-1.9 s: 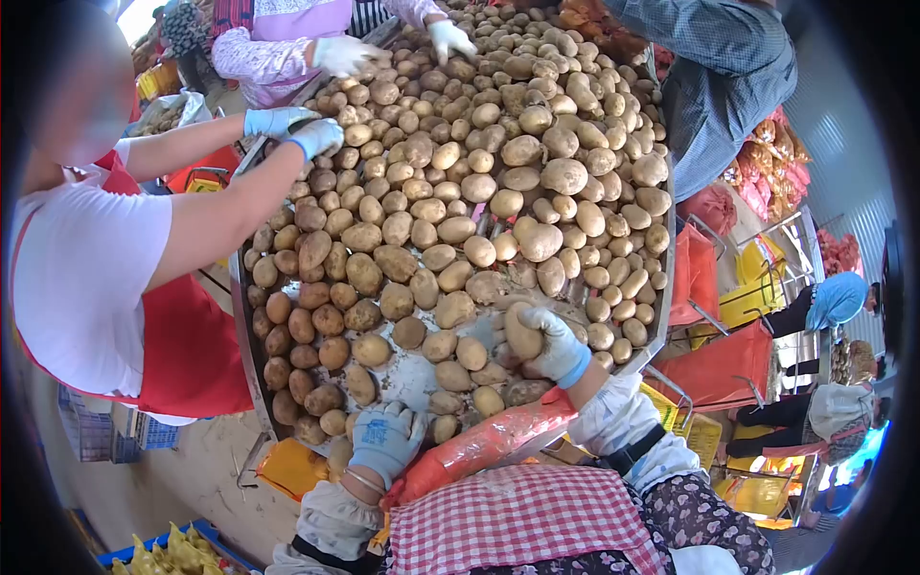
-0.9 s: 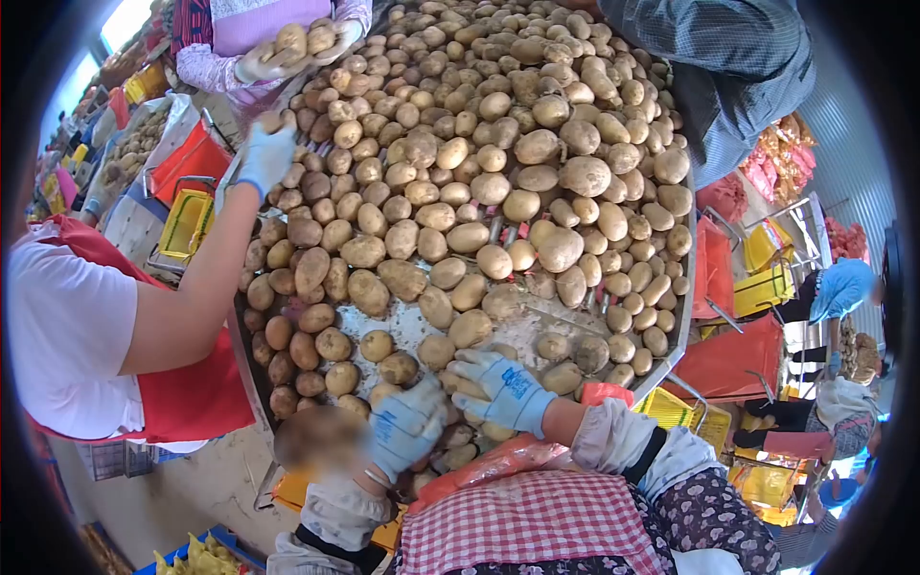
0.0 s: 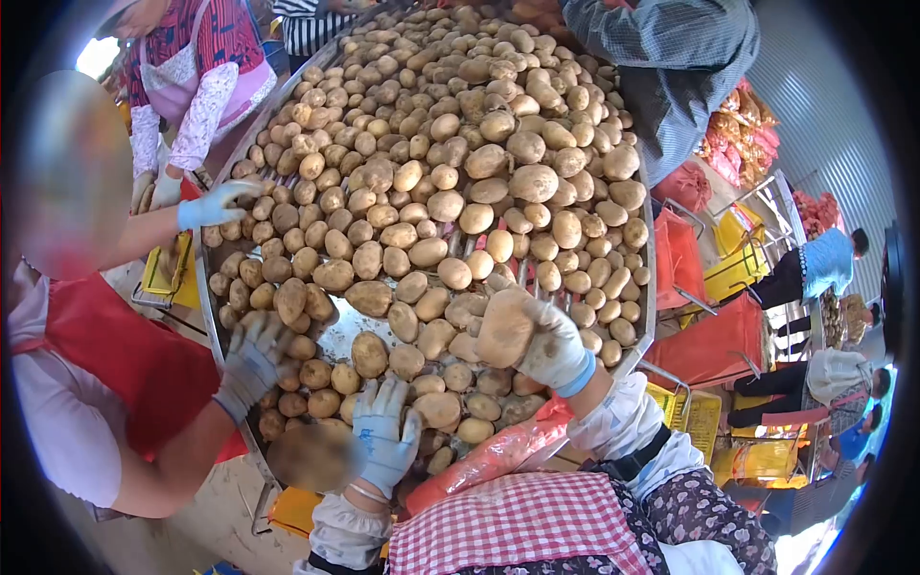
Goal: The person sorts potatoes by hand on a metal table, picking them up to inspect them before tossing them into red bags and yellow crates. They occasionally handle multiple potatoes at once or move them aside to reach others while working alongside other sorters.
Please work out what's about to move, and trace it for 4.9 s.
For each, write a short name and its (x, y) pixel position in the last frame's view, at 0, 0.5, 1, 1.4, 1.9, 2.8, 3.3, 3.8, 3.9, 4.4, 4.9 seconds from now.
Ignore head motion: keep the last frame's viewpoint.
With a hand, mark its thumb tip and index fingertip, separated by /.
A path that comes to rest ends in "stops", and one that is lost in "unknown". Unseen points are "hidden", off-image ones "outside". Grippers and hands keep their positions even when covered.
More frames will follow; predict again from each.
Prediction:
large oblong potato: (505, 328) (479, 399) (517, 434) (573, 394) (659, 371) (608, 418) hidden hidden hidden hidden hidden
left hand: (424, 419)/(405, 381) (461, 418)/(478, 378) (522, 466)/(498, 414) (447, 446)/(435, 418) (449, 428)/(424, 390) (600, 418)/(608, 398) (398, 441)/(364, 407) (366, 482)/(335, 453) (398, 477)/(359, 441) (409, 471)/(397, 442) (411, 462)/(389, 429)
right hand: (533, 301)/(497, 293) (528, 407)/(508, 371) (526, 465)/(516, 386) (586, 361)/(554, 375) (666, 359)/(654, 360) (623, 373)/(595, 374) (575, 388)/(567, 358) (463, 432)/(454, 403) (466, 440)/(460, 414) (450, 451)/(443, 434) (477, 395)/(466, 388)

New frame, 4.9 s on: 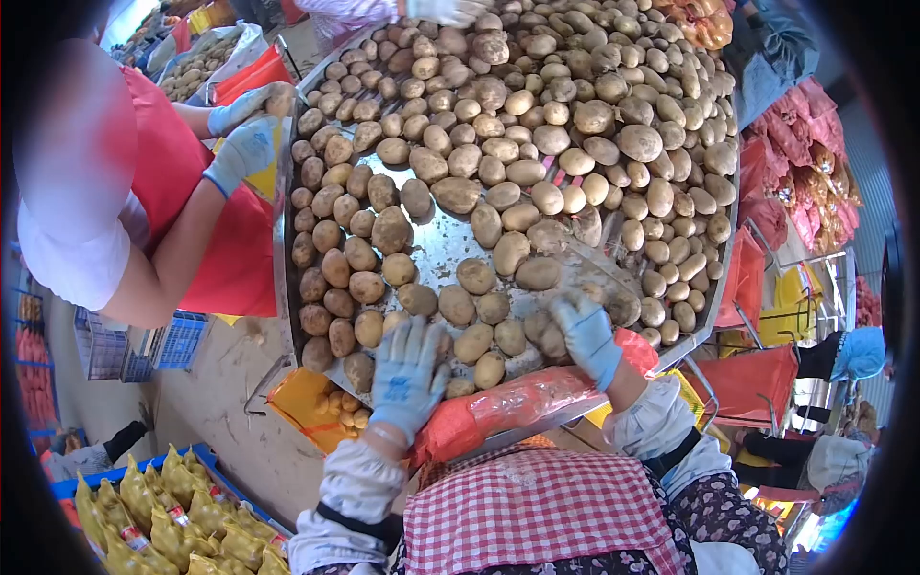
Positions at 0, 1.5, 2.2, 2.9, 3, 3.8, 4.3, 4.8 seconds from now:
large dusty potato: (539, 273) (551, 313) (617, 331) (804, 258) hidden hidden hidden hidden
left hand: (449, 370)/(439, 326) (508, 322)/(504, 299) (586, 313)/(592, 310) (511, 328)/(508, 281) (517, 328)/(516, 280) (476, 343)/(478, 300) (515, 341)/(519, 295) (505, 331)/(497, 277)
right hand: (543, 315)/(532, 307) (554, 344)/(576, 264) (619, 359)/(642, 299) (795, 281)/(787, 274) (778, 267)/(769, 258) (664, 308)/(672, 306) (641, 325)/(643, 322) (612, 299)/(599, 282)

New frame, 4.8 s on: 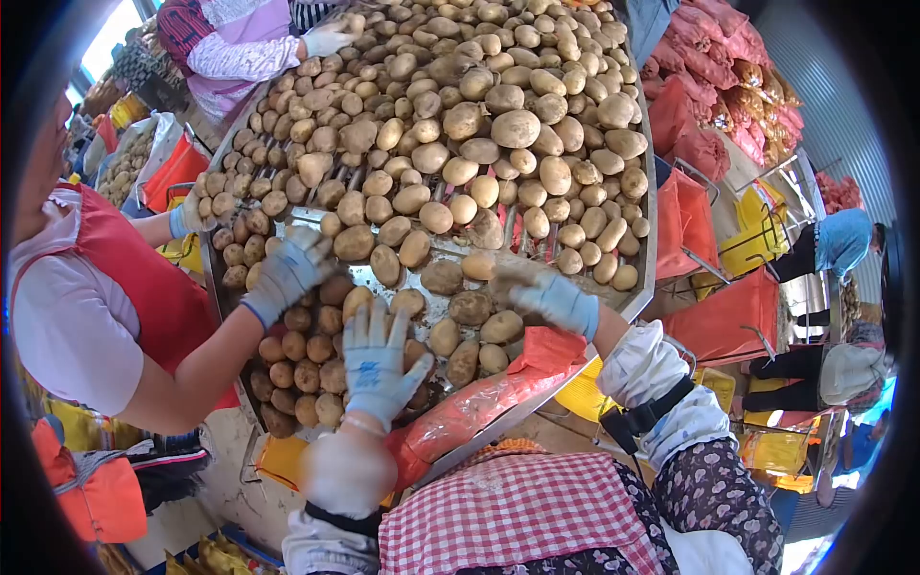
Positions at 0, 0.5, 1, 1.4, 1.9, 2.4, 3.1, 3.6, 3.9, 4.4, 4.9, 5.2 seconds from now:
handful of small potatoes: hidden hidden hidden hidden hidden hidden (552, 257) (539, 288) (556, 301) (669, 276) (715, 215) hidden
left hand: (420, 358)/(396, 311) (401, 359)/(376, 301) (435, 331)/(416, 314) (432, 356)/(415, 325) (436, 326)/(420, 285) (454, 329)/(438, 283) (508, 256)/(489, 226) (522, 306)/(514, 260) (550, 315)/(541, 272) (499, 309)/(485, 264) (395, 339)/(368, 310) (393, 342)/(364, 313)
right hand: (516, 299)/(502, 284) (519, 309)/(509, 281) (506, 318)/(505, 292) (554, 270)/(557, 251) (551, 250)/(570, 233) (526, 235)/(535, 212) (597, 234)/(548, 233) (585, 265)/(539, 250) (594, 279)/(549, 269) (698, 275)/(677, 260) (710, 239)/(704, 238) (702, 260)/(701, 262)

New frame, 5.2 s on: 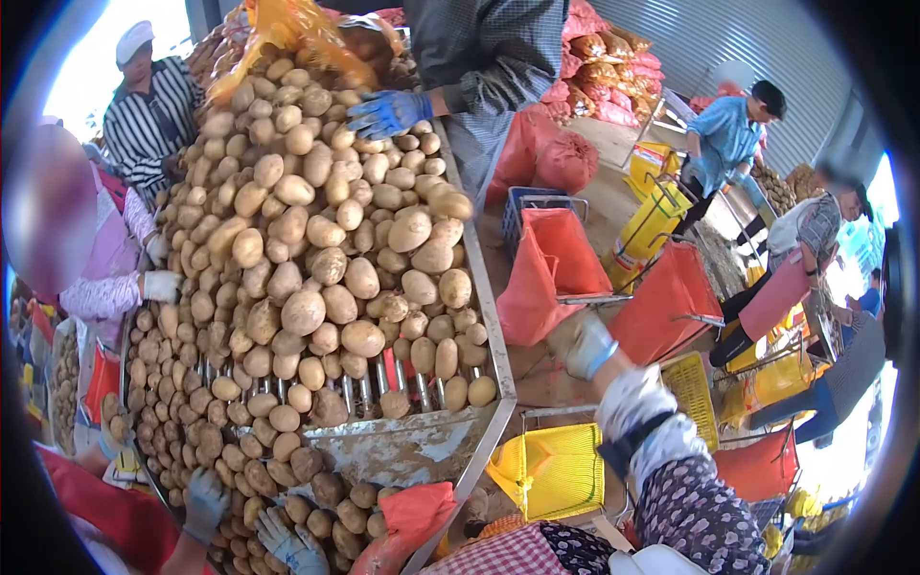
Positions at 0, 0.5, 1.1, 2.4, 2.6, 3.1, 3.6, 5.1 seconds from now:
handful of muddy potatoes: hidden hidden hidden (350, 451) (426, 419) (552, 391) hidden hidden
left hand: (300, 525)/(268, 509) (313, 529)/(276, 509) (299, 509)/(275, 488) (348, 486)/(291, 444) (296, 477)/(262, 450) (297, 502)/(269, 477) (296, 500)/(268, 477) (282, 499)/(251, 473)
right hand: (575, 312)/(574, 319) (388, 407)/(379, 372) (325, 426)/(320, 390) (372, 415)/(334, 418) (452, 399)/(405, 405) (584, 363)/(552, 362) (457, 267)/(439, 270) (379, 389)/(376, 363)

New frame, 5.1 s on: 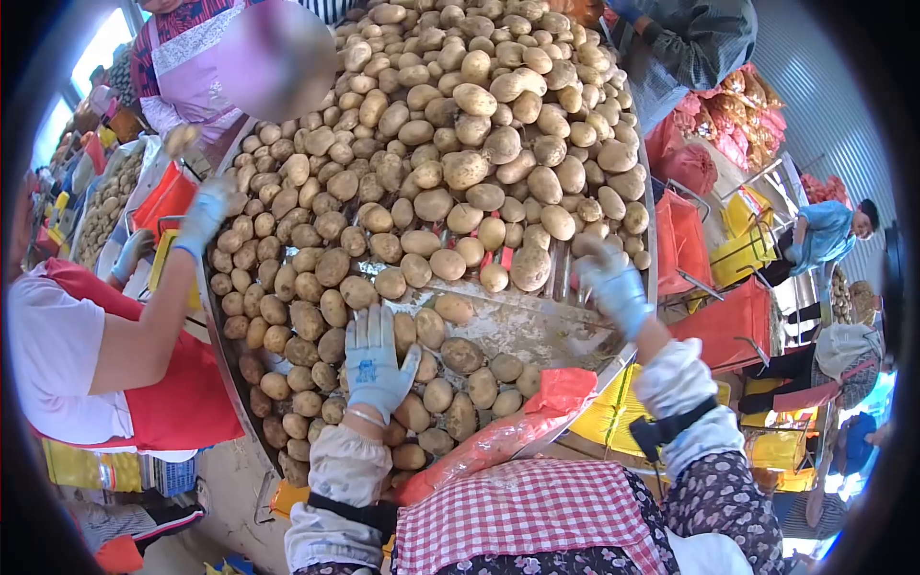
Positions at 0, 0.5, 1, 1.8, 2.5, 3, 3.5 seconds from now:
handful of pale potatoes: hidden hidden hidden (491, 304) (544, 305) (536, 296) (538, 333)
left hand: (411, 351)/(387, 311) (379, 346)/(371, 319) (369, 374)/(364, 356) (381, 257)/(358, 228) (425, 223)/(400, 211) (371, 249)/(362, 217) (438, 288)/(467, 277)
right hand: (586, 263)/(585, 242) (492, 305)/(490, 276) (481, 276)/(473, 262) (479, 296)/(476, 294) (564, 262)/(514, 281) (567, 270)/(521, 264) (572, 314)/(526, 296)

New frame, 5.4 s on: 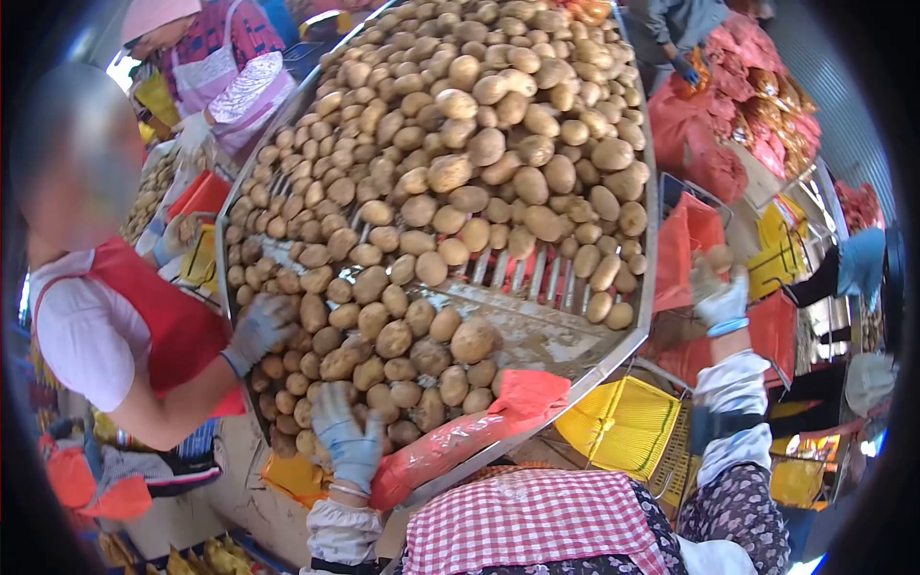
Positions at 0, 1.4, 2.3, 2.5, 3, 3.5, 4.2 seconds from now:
large round potato: hidden (427, 340) (485, 342) (479, 365) (412, 386) (659, 396) hidden
dark muddy potato: hidden hidden (513, 378) (499, 416) (472, 459) (655, 437) (540, 394)
left hand: (372, 413)/(337, 384) (371, 434)/(359, 403) (348, 427)/(357, 412) (392, 424)/(387, 370) (387, 363)/(424, 360) (416, 408)/(387, 366) (320, 375)/(299, 353)
right hand: (727, 259)/(704, 255) (424, 349)/(425, 325) (482, 344)/(477, 332) (505, 331)/(450, 353) (448, 396)/(433, 438) (684, 387)/(643, 400) (559, 337)/(516, 357)

